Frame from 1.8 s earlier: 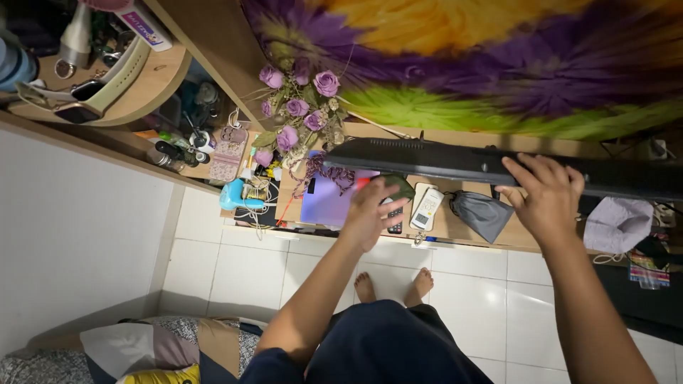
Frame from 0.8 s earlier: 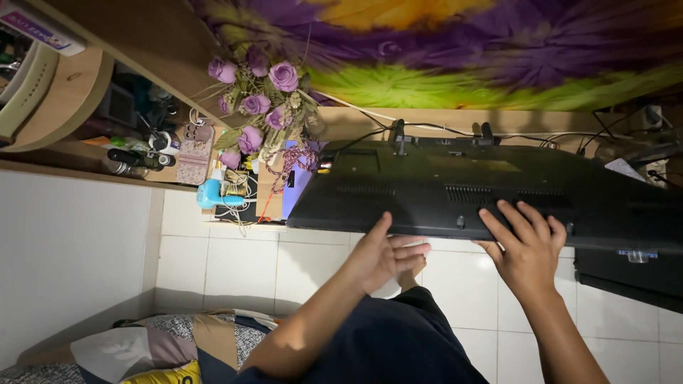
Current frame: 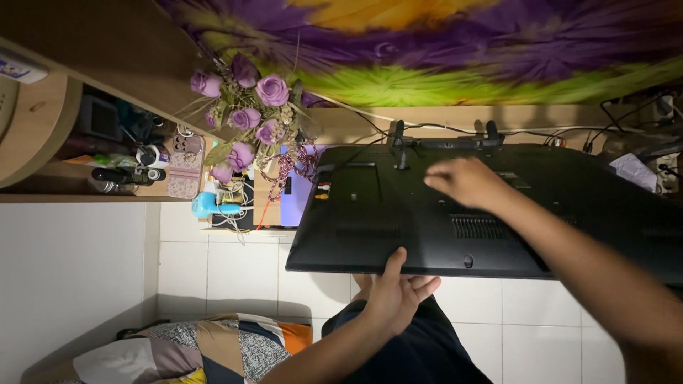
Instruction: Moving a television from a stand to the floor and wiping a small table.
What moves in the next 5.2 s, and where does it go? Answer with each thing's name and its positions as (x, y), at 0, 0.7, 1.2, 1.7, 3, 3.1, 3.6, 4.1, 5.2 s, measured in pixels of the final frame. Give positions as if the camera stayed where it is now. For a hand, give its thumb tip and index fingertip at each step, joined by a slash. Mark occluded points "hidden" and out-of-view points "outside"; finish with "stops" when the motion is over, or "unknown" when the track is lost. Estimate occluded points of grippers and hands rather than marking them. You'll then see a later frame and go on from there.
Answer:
black flat-screen television: (489, 210) (486, 211) (482, 215) (483, 219) (486, 227) (485, 229) (481, 234) (477, 237) (481, 243)
black cable with black plug: (402, 160) (401, 164) (402, 168) (404, 169) (396, 160) (396, 160) (388, 155) (387, 165) (387, 165)
AV cable with red, white and yellow plugs: (322, 191) (322, 191) (322, 191) (322, 191) (322, 191) (322, 191) (322, 191) (322, 191) (326, 217)
left hand: (403, 251)/(412, 253) (400, 259)/(414, 259) (403, 260)/(421, 263) (407, 262)/(424, 267) (401, 276)/(422, 281) (399, 285)/(415, 293) (391, 297)/(407, 297) (385, 302)/(404, 300) (409, 300)/(427, 294)
right hand: (427, 184)/(429, 173) (398, 164)/(407, 165) (400, 168)/(406, 167) (404, 169)/(412, 169) (391, 159)/(396, 159) (390, 161)/(397, 153) (394, 142)/(398, 158) (365, 188)/(379, 193) (335, 204)/(334, 199)

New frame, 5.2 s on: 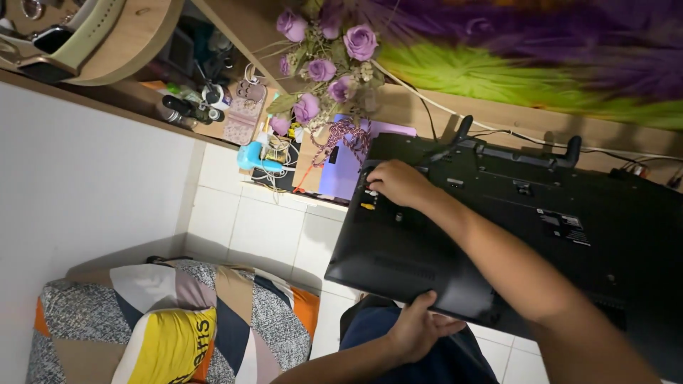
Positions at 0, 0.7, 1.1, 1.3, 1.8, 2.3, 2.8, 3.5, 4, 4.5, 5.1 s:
black flat-screen television: (518, 247) (513, 243) (513, 245) (507, 239) (514, 246) (515, 235) (515, 244) (514, 241) stops
left hand: (433, 293)/(452, 289) (432, 292)/(452, 291) (432, 293)/(450, 292) (425, 293)/(440, 290) (424, 294)/(438, 290) (418, 289)/(435, 287) (428, 294)/(444, 292) (432, 293)/(448, 292) (435, 291)/(450, 290) (435, 289)/(454, 289) (433, 288)/(447, 286)
right hand: (370, 188)/(369, 183) (356, 189)/(358, 188) (356, 190)/(361, 191) (349, 189)/(352, 190) (349, 193)/(355, 194) (344, 192)/(347, 192) (356, 192)/(354, 191) (356, 185)/(353, 185) (359, 191)/(361, 187) (353, 185)/(346, 177) (357, 208)/(362, 205)

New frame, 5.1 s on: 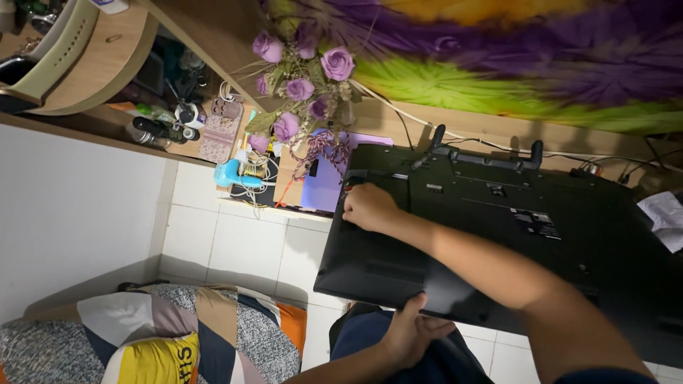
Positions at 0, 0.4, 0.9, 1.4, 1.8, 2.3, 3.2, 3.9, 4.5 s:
black flat-screen television: (497, 241) (501, 247) (504, 240) (487, 229) (499, 235) (505, 235) (496, 238) (506, 242) (542, 263)
black cable with black plug: (420, 162) (420, 162) (420, 162) (420, 162) (420, 162) (418, 158) (397, 120) hidden hidden
AV cable with red, white and yellow plugs: (349, 212) (345, 214) (333, 205) (334, 149) (399, 88) hidden hidden hidden hidden
left hand: (422, 295)/(436, 291) (422, 297)/(437, 294) (420, 294)/(434, 292) (414, 291)/(429, 289) (415, 296)/(429, 300) (420, 295)/(428, 297) (412, 302)/(419, 297) (406, 292)/(432, 292) (354, 266)/(371, 257)
right hand: (345, 218)/(350, 214) (342, 218)/(345, 215) (330, 207)/(333, 208) (363, 142)/(364, 142) (423, 95)/(422, 96) (412, 145)/(409, 144) (398, 141)/(394, 135) (594, 223)/(598, 195) (579, 336)/(574, 283)

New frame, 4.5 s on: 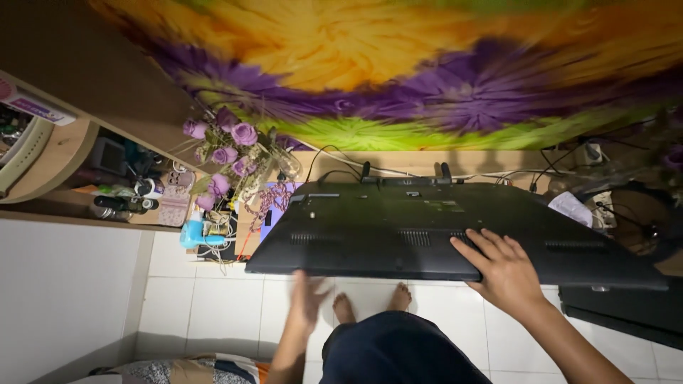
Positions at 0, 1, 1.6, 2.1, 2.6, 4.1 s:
black flat-screen television: (432, 229) (439, 246) (429, 258) (445, 282) (463, 287) (546, 372)
left hand: (297, 273)/(315, 269) (220, 266)/(238, 258) (226, 249)/(240, 237) (227, 259)/(233, 258) (191, 236)/(201, 234) (677, 161)/outside
right hand: (472, 284)/(452, 236) (667, 266)/(616, 246) (627, 250)/(596, 232) (653, 307)/(636, 292) (636, 344)/(624, 308) unknown

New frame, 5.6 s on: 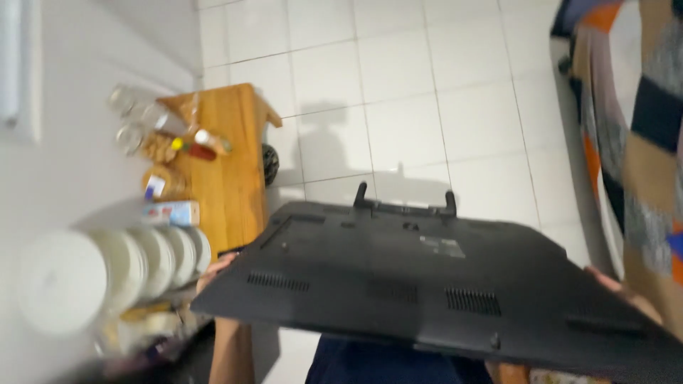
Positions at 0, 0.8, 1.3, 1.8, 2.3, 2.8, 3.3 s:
black flat-screen television: (411, 279) (469, 93) (482, 41) (498, 45) (494, 50) (519, 62) (579, 124)
left hand: (219, 281)/(223, 275) (313, 91)/(320, 92) (374, 27)/(378, 27) (428, 3)/(436, 12) (442, 19)/(447, 24) (475, 97)/(477, 67) (510, 127)/(541, 107)
right hand: (606, 299)/(587, 285) (522, 237)/(514, 236) (490, 192)/(489, 180) (466, 189)/(472, 179) (443, 198)/(446, 192) (421, 150)/(420, 150) (406, 138)/(416, 140)

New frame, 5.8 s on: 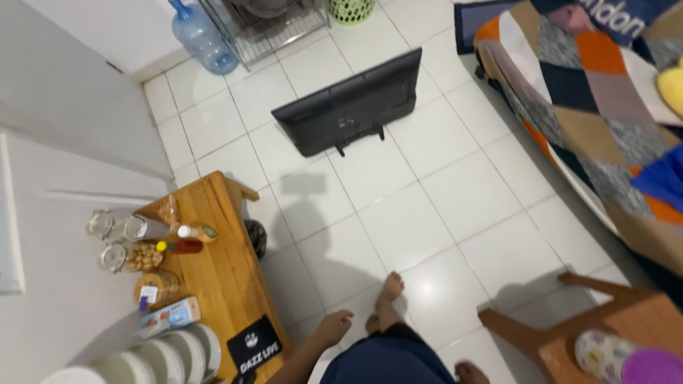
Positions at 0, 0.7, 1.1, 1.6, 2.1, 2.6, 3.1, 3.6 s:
left hand: (349, 321)/(351, 314) (395, 304)/(398, 303) (479, 346)/(481, 346) (501, 378)/(503, 377) outside outside outside outside

